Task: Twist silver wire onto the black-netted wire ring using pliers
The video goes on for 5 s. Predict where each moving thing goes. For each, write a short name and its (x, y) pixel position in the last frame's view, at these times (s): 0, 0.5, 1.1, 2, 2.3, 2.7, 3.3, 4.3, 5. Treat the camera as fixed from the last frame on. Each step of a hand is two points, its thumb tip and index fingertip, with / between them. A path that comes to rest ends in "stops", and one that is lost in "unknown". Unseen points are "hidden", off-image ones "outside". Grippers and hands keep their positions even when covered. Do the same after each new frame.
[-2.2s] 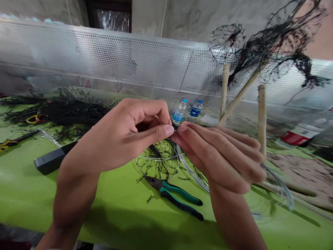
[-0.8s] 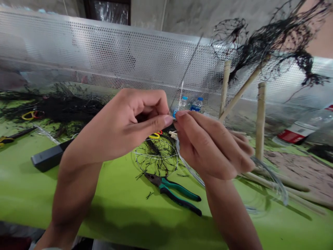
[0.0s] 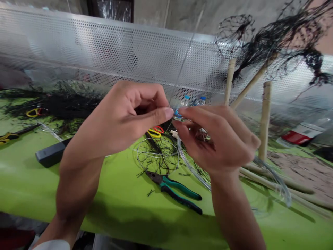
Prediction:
thin silver wire piece: (175, 115) (179, 117) (182, 114) (180, 117) (184, 117) (182, 119) (184, 117) (179, 117) (180, 114)
left hand: (177, 115)/(165, 127) (180, 120)/(168, 128) (184, 117)/(171, 125) (177, 114)/(165, 124) (179, 114)/(171, 126) (181, 118)/(172, 128) (180, 117)/(170, 129) (176, 113)/(167, 119) (181, 115)/(171, 124)
right hand: (182, 123)/(176, 117) (179, 119)/(176, 120) (186, 118)/(194, 106) (181, 118)/(178, 123) (183, 120)/(179, 127) (183, 124)/(175, 122) (181, 116)/(183, 123) (181, 114)/(177, 119) (181, 119)/(174, 115)

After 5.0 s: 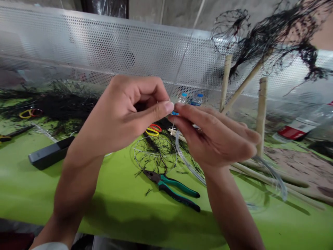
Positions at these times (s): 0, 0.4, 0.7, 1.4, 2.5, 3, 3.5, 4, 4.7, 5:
thin silver wire piece: (174, 111) (180, 109) (173, 103) (176, 106) (177, 118) (174, 108) (177, 115) (174, 112) (175, 113) (180, 111)
left hand: (175, 112)/(164, 121) (174, 109)/(168, 120) (170, 100)/(160, 113) (173, 104)/(165, 116) (176, 117)/(165, 126) (172, 108)/(159, 119) (176, 115)/(166, 125) (174, 110)/(164, 119) (179, 115)/(168, 121) (179, 110)/(169, 120)
right hand: (176, 116)/(168, 111) (177, 108)/(177, 117) (183, 108)/(180, 98) (179, 109)/(176, 116) (174, 113)/(176, 123) (179, 114)/(174, 97) (182, 115)/(173, 115) (175, 121)/(169, 119) (177, 116)/(170, 115) (178, 107)/(176, 117)

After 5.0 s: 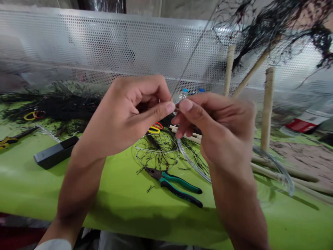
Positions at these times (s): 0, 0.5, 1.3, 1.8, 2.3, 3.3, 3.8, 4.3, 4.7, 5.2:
thin silver wire piece: (176, 106) (170, 102) (175, 107) (172, 107) (176, 105) (171, 105) (160, 125) (165, 122) (171, 122) (179, 117)
left hand: (175, 106)/(165, 116) (169, 97)/(156, 113) (173, 101)/(164, 113) (182, 108)/(162, 118) (176, 104)/(166, 115) (172, 98)/(175, 107) (172, 118)/(151, 135) (173, 132)/(153, 128) (168, 123)/(159, 128) (178, 111)/(178, 133)
right hand: (174, 102)/(173, 113) (177, 109)/(166, 100) (174, 109)/(173, 119) (175, 114)/(171, 111) (176, 106)/(178, 110) (178, 109)/(173, 115) (170, 124)/(166, 133) (175, 121)/(170, 128) (182, 123)/(176, 130) (196, 115)/(187, 120)

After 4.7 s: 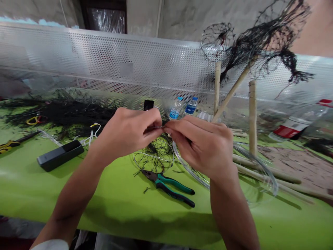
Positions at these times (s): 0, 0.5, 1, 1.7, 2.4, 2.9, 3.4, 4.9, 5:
thin silver wire piece: (163, 127) (168, 123) (166, 120) (159, 126) (158, 131) (162, 134) (158, 180) (182, 146) (196, 145)
left hand: (161, 128)/(153, 132) (167, 118)/(168, 136) (163, 120)/(170, 114) (163, 119)/(156, 126) (167, 140)/(152, 136) (158, 135)/(152, 140) (157, 180)/(162, 176) (194, 151)/(160, 156) (212, 144)/(170, 150)
right hand: (171, 128)/(167, 134) (181, 121)/(174, 126) (174, 122)/(172, 129) (170, 124)/(167, 133) (167, 128)/(164, 136) (168, 138)/(165, 138) unknown

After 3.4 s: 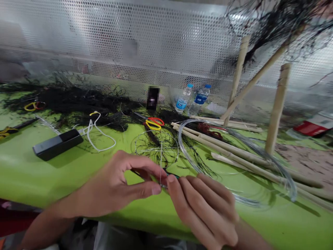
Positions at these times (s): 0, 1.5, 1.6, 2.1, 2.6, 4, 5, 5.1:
thin silver wire piece: (163, 185) (213, 157) hidden hidden (205, 142) (158, 178) (160, 164) (160, 163)

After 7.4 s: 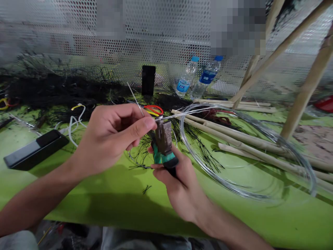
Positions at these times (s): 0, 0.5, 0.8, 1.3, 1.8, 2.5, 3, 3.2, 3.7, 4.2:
thin silver wire piece: (160, 119) (161, 122) (161, 125) (152, 120) (143, 133) (141, 140) (141, 143) (142, 139) (146, 132) (143, 134)
green and black pliers: (164, 151) (166, 153) (171, 155) (167, 137) (157, 119) (165, 116) (163, 118) (162, 118) (162, 116) (150, 116)
left hand: (156, 120)/(147, 135) (156, 123)/(150, 133) (156, 127)/(150, 133) (140, 117)/(137, 140) (138, 120)/(136, 149) (137, 126)/(129, 156) (141, 130)/(132, 159) (142, 128)/(135, 156) (143, 122)/(139, 145) (135, 135)/(127, 150)
right hand: (157, 167)/(153, 155) (157, 170)/(155, 161) (164, 172)/(161, 165) (157, 145)/(155, 126) (145, 127)/(149, 99) (147, 112)/(151, 92) unknown

